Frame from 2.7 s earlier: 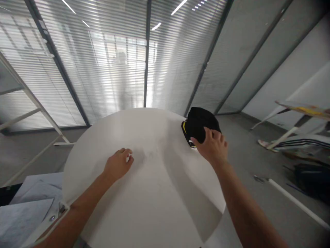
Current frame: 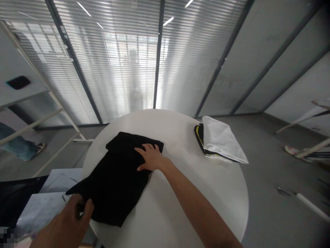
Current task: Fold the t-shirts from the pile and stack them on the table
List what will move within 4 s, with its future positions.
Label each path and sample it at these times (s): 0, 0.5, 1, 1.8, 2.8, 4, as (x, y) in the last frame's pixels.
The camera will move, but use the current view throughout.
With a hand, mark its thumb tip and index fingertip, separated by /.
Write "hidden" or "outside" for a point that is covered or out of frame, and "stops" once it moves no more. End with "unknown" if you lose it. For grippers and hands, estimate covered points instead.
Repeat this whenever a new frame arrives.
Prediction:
plain black t-shirt: (119, 179) (124, 168) (129, 164) (121, 161) (118, 152) (125, 126)
white t-shirt: (221, 140) (221, 140) (221, 140) (221, 140) (221, 140) (221, 123)
left hand: (86, 216)/(90, 205) (126, 169)/(126, 166) (133, 149)/(130, 146) (112, 138)/(107, 138) (146, 138)/(148, 134) (145, 141)/(146, 139)
right hand: (138, 169)/(135, 148) (143, 131)/(142, 130) (153, 136)/(153, 132) (151, 137)/(148, 137) (169, 137)/(166, 136) (228, 129)/(228, 123)

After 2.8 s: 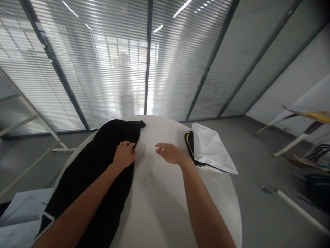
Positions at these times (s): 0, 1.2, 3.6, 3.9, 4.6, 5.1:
plain black t-shirt: (98, 172) (75, 168) stops
white t-shirt: (210, 147) (211, 133) (98, 195) (101, 191) (112, 174) (114, 170)
left hand: (133, 150)/(135, 145) (131, 155)/(134, 151) (95, 228)/(96, 221) (106, 190)/(103, 198) (106, 190)/(105, 195) (105, 189)/(105, 194)
right hand: (158, 149)/(155, 147) (218, 140)/(217, 133) (130, 164)/(125, 156) (120, 192)/(116, 174) (141, 129)/(138, 129) (144, 133)/(144, 125)

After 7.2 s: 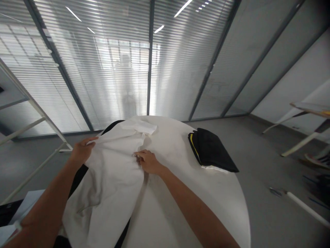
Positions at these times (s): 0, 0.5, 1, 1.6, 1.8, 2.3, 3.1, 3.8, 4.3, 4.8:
white t-shirt: (111, 176) (121, 167) (128, 156) (126, 163) (125, 169) (117, 215) stops
plain black t-shirt: (213, 149) (213, 149) (213, 149) (213, 149) (213, 149) (214, 146) (153, 130) (131, 151) (110, 176) (103, 176)
left hand: (95, 143)/(97, 139) (115, 133)/(111, 132) (123, 120)/(120, 121) (120, 133)/(119, 127) (131, 143)/(132, 141) (132, 153)/(133, 147) (127, 144)/(142, 144) (115, 161)/(118, 153) (92, 212)/(93, 200) (113, 181)/(114, 180)
right hand: (141, 160)/(134, 154) (138, 162)/(133, 158) (140, 161)/(134, 158) (141, 161)/(135, 158) (158, 154)/(154, 152) (199, 150)/(206, 144) (167, 140)/(161, 133) (157, 139)/(154, 137) (141, 153)/(138, 146) (133, 163)/(129, 161)

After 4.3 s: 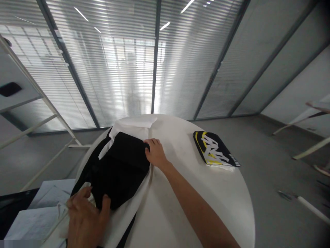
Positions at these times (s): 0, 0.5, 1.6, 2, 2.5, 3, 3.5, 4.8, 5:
plain black t-shirt: (119, 169) (111, 169) (120, 159) (122, 154) (124, 160) (124, 163) (116, 158) (120, 157) (118, 158)
left hand: (103, 200)/(103, 189) (121, 174)/(122, 173) (122, 172)/(122, 173) (121, 172)/(122, 173) (120, 157)/(117, 153) (124, 138)/(120, 140) (104, 138)/(101, 139) (137, 127)/(133, 124) (141, 131)/(138, 124)
right hand: (147, 148)/(144, 142) (139, 158)/(135, 156) (145, 133)/(145, 132) (155, 114)/(155, 103) (169, 147)/(167, 147) (195, 146)/(193, 146) (201, 145)/(202, 142) (201, 149)/(207, 140) (208, 148)/(208, 142)

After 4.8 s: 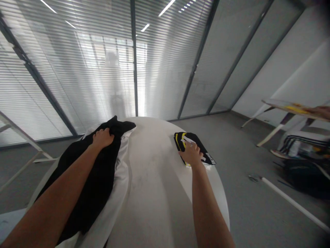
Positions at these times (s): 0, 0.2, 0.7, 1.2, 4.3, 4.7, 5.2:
plain black t-shirt: (93, 172) (87, 175) (70, 185) (70, 185) hidden hidden hidden
black t-shirt with yellow and white print: (194, 147) (194, 148) (172, 138) (139, 157) (67, 183) (68, 191) (68, 191)
white t-shirt: (193, 170) (193, 170) (193, 170) (193, 170) (193, 170) (193, 170) (191, 154)
left hand: (113, 135)/(109, 131) (116, 139)/(113, 131) (126, 153)/(129, 148) (123, 156)/(124, 143) (91, 163)/(90, 165) stops
right hand: (181, 151)/(186, 142) (187, 150)/(186, 143) (180, 138)/(178, 133) (154, 144)/(154, 138) (133, 125)/(129, 123) (132, 155)/(128, 156) (178, 152)/(180, 146)

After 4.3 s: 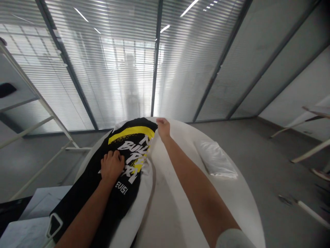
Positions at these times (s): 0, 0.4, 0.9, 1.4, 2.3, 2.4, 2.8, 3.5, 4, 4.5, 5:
black t-shirt with yellow and white print: (116, 169) (118, 176) stops
white t-shirt: (217, 159) (217, 159) (218, 158) (217, 158) (188, 150) (183, 150) (159, 159) (155, 161) (157, 157) (116, 178) (111, 181)
left hand: (121, 156)/(119, 157) (121, 155)/(119, 157) (121, 156)/(119, 158) (120, 156)/(118, 158) (148, 151)/(146, 139) (154, 150)/(154, 138) (157, 153)/(151, 146) (151, 152)/(148, 145) (141, 153)/(141, 145) unknown
right hand: (158, 124)/(154, 122) (158, 153)/(153, 154) (202, 156)/(204, 150) (211, 158)/(211, 153) (208, 151)/(201, 145) (203, 150)/(196, 145) (173, 155)/(170, 146) (169, 154)/(165, 150) (178, 145)/(176, 141) (149, 141)/(149, 134) (137, 162)/(138, 154)

